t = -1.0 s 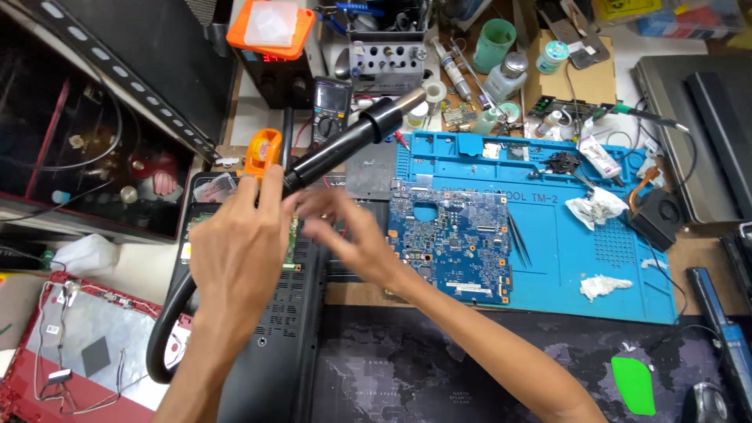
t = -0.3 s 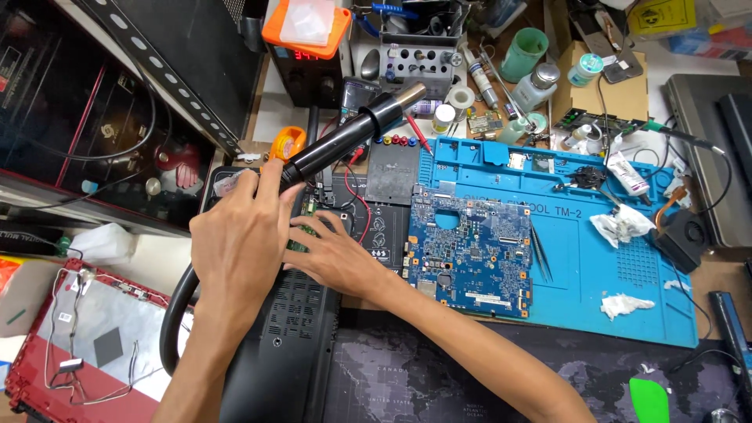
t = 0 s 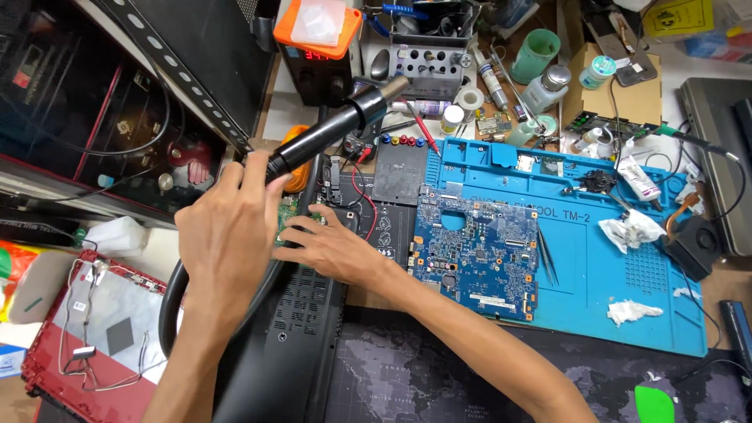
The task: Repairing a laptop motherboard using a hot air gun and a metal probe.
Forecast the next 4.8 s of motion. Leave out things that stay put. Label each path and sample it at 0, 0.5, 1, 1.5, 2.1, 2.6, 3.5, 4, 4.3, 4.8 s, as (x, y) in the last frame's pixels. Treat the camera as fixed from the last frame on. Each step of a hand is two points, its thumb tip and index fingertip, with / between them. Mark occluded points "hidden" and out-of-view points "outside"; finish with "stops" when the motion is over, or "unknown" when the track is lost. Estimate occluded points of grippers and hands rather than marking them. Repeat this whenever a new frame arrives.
black hot air gun with hose: (333, 128) (288, 86) (277, 77) (283, 75) (251, 59) (262, 35) (269, 42) stops
left hand: (286, 176)/(262, 170) (254, 152)/(234, 146) (255, 137)/(258, 150) (268, 135)/(272, 135) (248, 114)/(254, 116) (262, 83)/(263, 90) (331, 119)/(296, 82) (445, 177)/(440, 151) (449, 181)/(446, 164) (458, 192)/(453, 174)
right hand: (310, 242)/(278, 255) (376, 248)/(345, 252) (378, 276)/(361, 253) (383, 270)/(373, 253) (370, 274)/(355, 256) (356, 275)/(358, 254) (377, 266)/(379, 252) (514, 224)/(509, 213) (554, 234)/(551, 222) (541, 246)/(551, 236)

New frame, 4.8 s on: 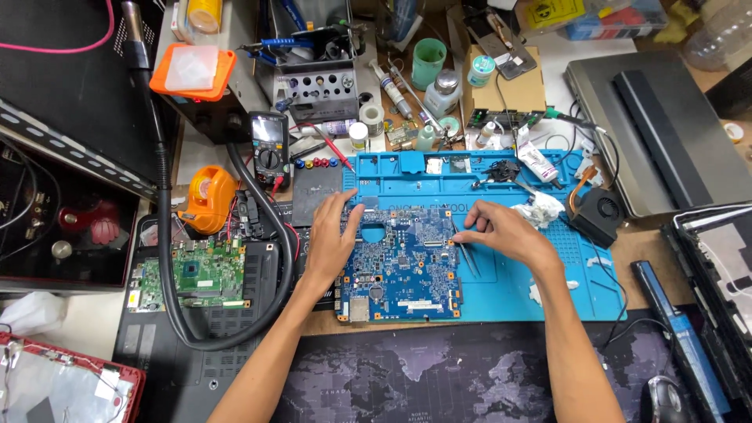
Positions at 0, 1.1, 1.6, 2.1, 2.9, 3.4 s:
metal tweezers: (466, 254) (473, 231) (482, 194) (480, 194) (469, 204) (409, 175)
left hand: (362, 207)/(358, 190) (360, 204)/(357, 189) (357, 204)/(356, 188) (358, 203)/(356, 187) (358, 200)/(356, 188) (342, 194)/(349, 189)
right hand: (458, 242)/(468, 230) (466, 231)/(473, 232) (489, 196)/(474, 186) (477, 187)/(474, 179) (473, 192)/(466, 179) (420, 158)/(421, 147)

